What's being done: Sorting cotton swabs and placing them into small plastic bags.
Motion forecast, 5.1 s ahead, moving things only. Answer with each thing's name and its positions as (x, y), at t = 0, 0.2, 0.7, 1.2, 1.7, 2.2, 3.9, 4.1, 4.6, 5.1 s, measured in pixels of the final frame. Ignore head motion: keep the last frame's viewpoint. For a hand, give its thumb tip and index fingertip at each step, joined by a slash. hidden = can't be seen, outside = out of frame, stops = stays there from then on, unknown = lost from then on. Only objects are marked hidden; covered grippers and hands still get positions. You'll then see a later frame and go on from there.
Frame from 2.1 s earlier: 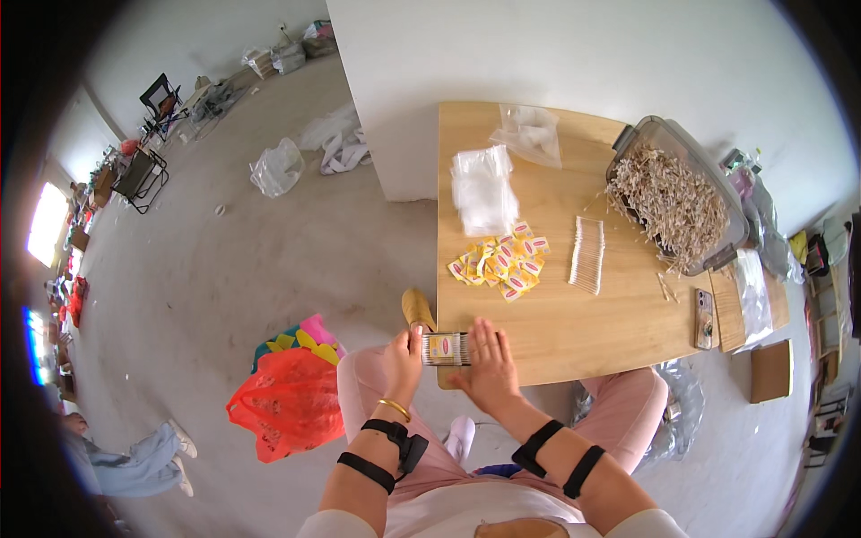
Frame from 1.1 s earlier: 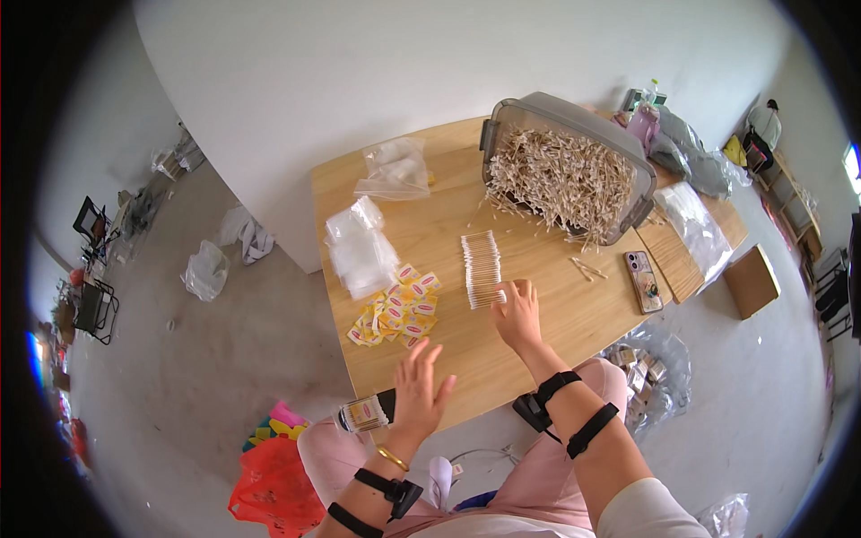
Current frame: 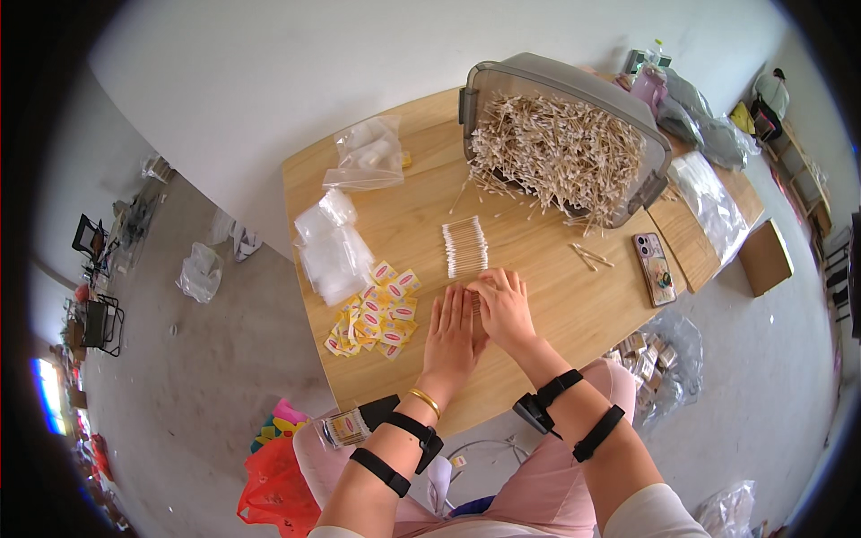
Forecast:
small clear swab bag with yellow label: (340, 430) (340, 430) (340, 430) (340, 430) (340, 430) (340, 430) (352, 419) (356, 412) (362, 411) (352, 416)
bunch of wooden cotton swabs: (475, 304) (479, 325) (476, 339) (476, 340) (477, 342) (476, 341) (446, 375) (398, 407) stops
left hand: (489, 334)/(467, 291) (492, 347)/(469, 304) (486, 377)/(463, 333) (487, 376)/(464, 333) (489, 375)/(466, 333) (485, 376)/(463, 333) (322, 406)/(315, 391) (315, 406)/(337, 406) (331, 397)/(348, 418) (375, 405)/(371, 401)
right hand: (484, 297)/(473, 288) (489, 313)/(476, 299) (494, 310)/(484, 294) (475, 281)/(471, 278) (474, 302)/(473, 303) (500, 329)/(490, 308) (440, 389)/(452, 339) (406, 419)/(404, 377) unknown

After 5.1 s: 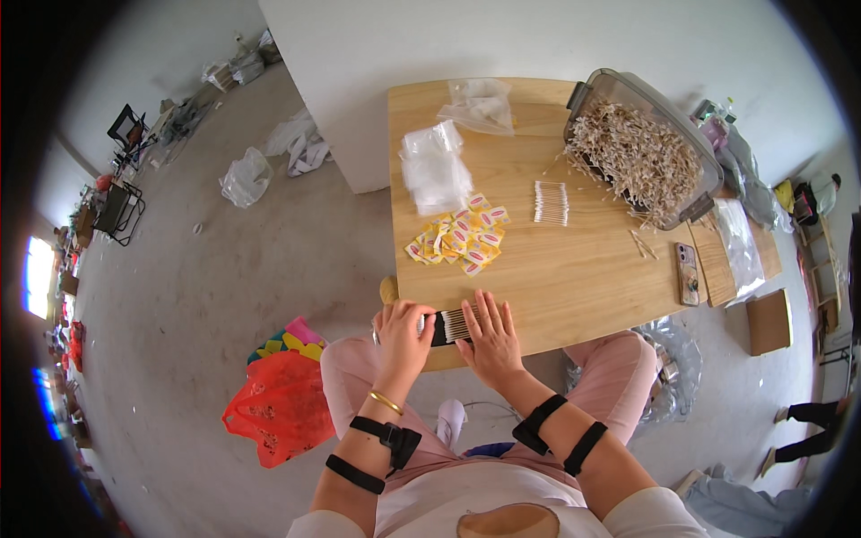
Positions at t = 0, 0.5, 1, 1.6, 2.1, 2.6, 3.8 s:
bunch of wooden cotton swabs: (457, 325) (456, 325) (452, 325) (450, 325) (453, 326) (430, 329) hidden
left hand: (433, 320)/(430, 315) (439, 312)/(435, 311) (447, 282)/(442, 282) (459, 269)/(460, 260) (380, 305)/(384, 329) (378, 306)/(391, 316) (394, 324)/(386, 326)
right hand: (459, 342)/(466, 301) (454, 343)/(464, 301) (449, 343)/(460, 302) (449, 344)/(459, 303) (453, 342)/(463, 302) (417, 354)/(435, 307) (442, 355)/(446, 314)

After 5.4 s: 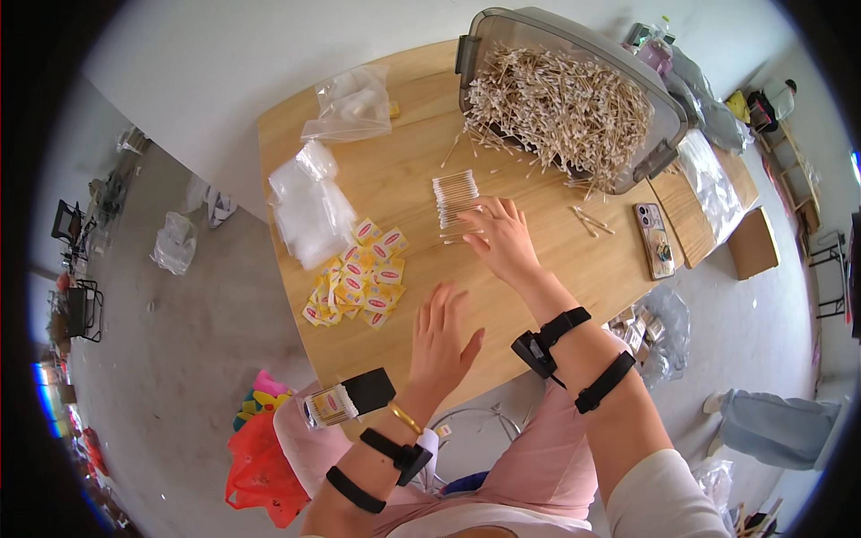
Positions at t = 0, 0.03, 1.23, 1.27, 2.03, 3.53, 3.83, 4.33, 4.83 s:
bunch of wooden cotton swabs: (459, 215) (459, 214) (461, 216) (460, 215) (457, 218) (475, 239) (465, 241) (470, 240) (464, 245)
left hand: (478, 333)/(463, 299) (480, 325)/(463, 289) (489, 271)/(458, 224) (488, 270)/(457, 223) (479, 269)/(450, 226) (476, 270)/(461, 228) (467, 258)/(422, 219) (480, 261)/(452, 220) (430, 284)/(404, 244)
right hand: (471, 237)/(465, 219) (472, 236)/(464, 218) (506, 240)/(496, 219) (505, 240)/(496, 219) (476, 214)/(463, 203) (492, 261)/(497, 219) (466, 269)/(487, 212) (456, 268)/(468, 218) (451, 274)/(471, 218)

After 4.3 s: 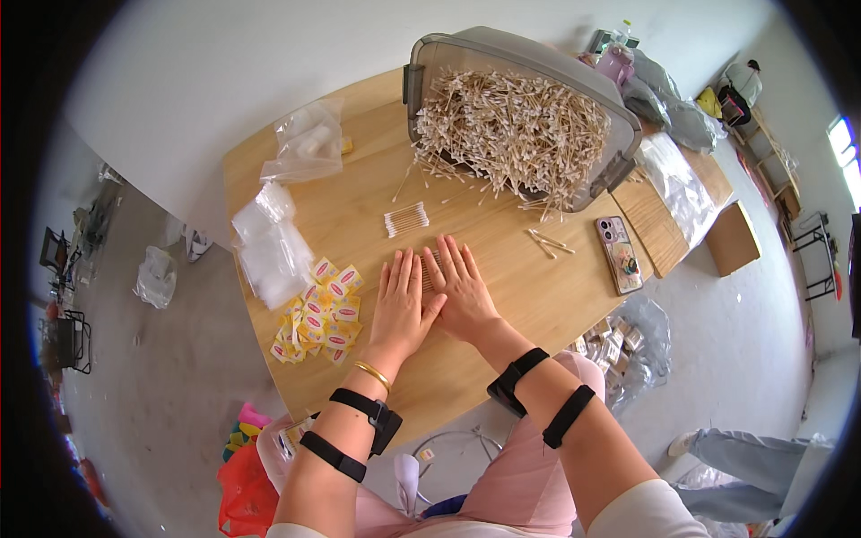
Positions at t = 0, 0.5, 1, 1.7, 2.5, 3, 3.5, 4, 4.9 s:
bunch of wooden cotton swabs: (428, 273) (423, 277) (382, 391) (375, 393) (382, 395) (382, 394) (381, 397) (377, 400) (387, 394)
left hand: (440, 293)/(411, 253) (389, 320)/(363, 281) (325, 434)/(301, 407) (362, 438)/(342, 414) (395, 418)/(364, 384) (393, 419)/(361, 386) (393, 420)/(358, 387) (392, 422)/(345, 389) (402, 412)/(366, 371)
right hand: (419, 301)/(428, 249) (413, 306)/(431, 250) (382, 416)/(382, 364) (378, 407)/(378, 361) (385, 371)/(386, 366) (396, 353)/(392, 351) (395, 410)/(386, 366) (391, 421)/(383, 371) (397, 418)/(399, 363)

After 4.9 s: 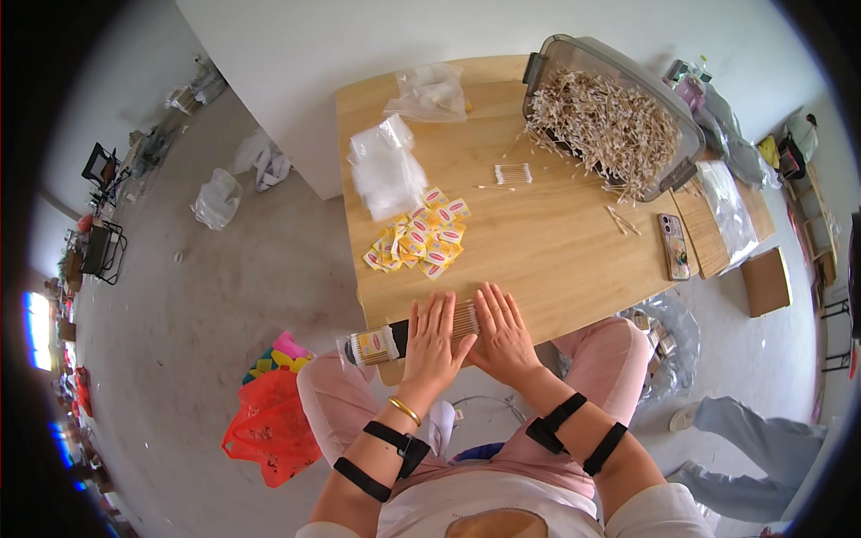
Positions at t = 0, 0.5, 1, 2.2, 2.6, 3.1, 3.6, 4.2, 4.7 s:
bunch of wooden cotton swabs: (463, 319) (451, 324) (452, 322) (405, 337) hidden hidden hidden hidden hidden
left hand: (475, 336)/(449, 294) (465, 345)/(427, 303) (364, 330)/(341, 320) (347, 328)/(357, 344) (352, 335)/(362, 342) (373, 339)/(373, 340) (370, 337)/(371, 340) stops
right hand: (464, 347)/(480, 292) (450, 347)/(466, 295) (449, 341)/(460, 295) (395, 365)/(410, 311) (403, 358)/(406, 317) (395, 352)/(392, 330) (404, 356)/(392, 341) (408, 344)/(400, 329) (399, 329)/(395, 316)

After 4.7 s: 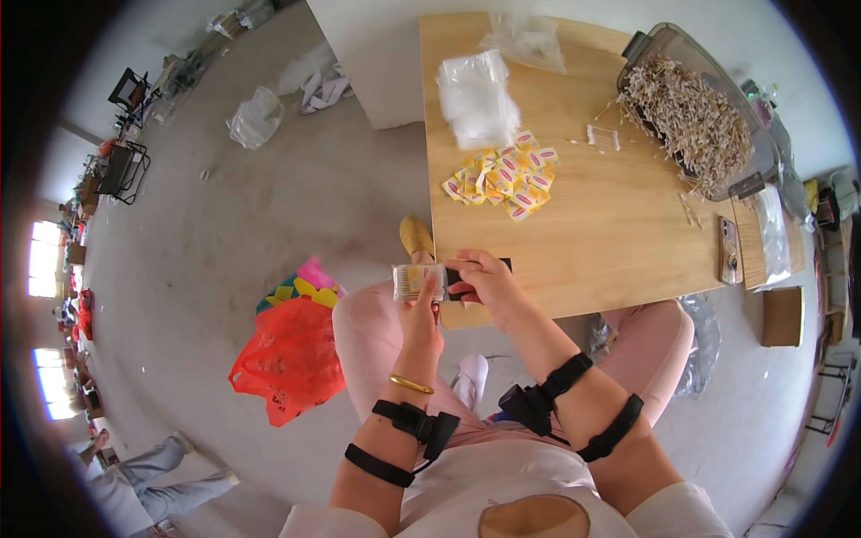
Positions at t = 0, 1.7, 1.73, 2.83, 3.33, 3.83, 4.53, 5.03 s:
small clear swab bag with yellow label: (418, 282) (492, 317) (493, 320) (568, 337) (545, 297) (521, 291) (526, 297) (581, 320)
left hand: (431, 272)/(423, 269) (489, 300)/(480, 284) (503, 303)/(495, 285) (553, 331)/(554, 318) (547, 289)/(539, 288) (523, 276)/(503, 280) (537, 293)/(527, 280) (574, 344)/(570, 322)
right hand: (464, 268)/(459, 254) (514, 316)/(520, 293) (523, 318)/(528, 295) (595, 318)/(593, 309) (558, 279)/(563, 278) (527, 277)/(540, 281) (534, 284)/(540, 281) (601, 326)/(597, 321)

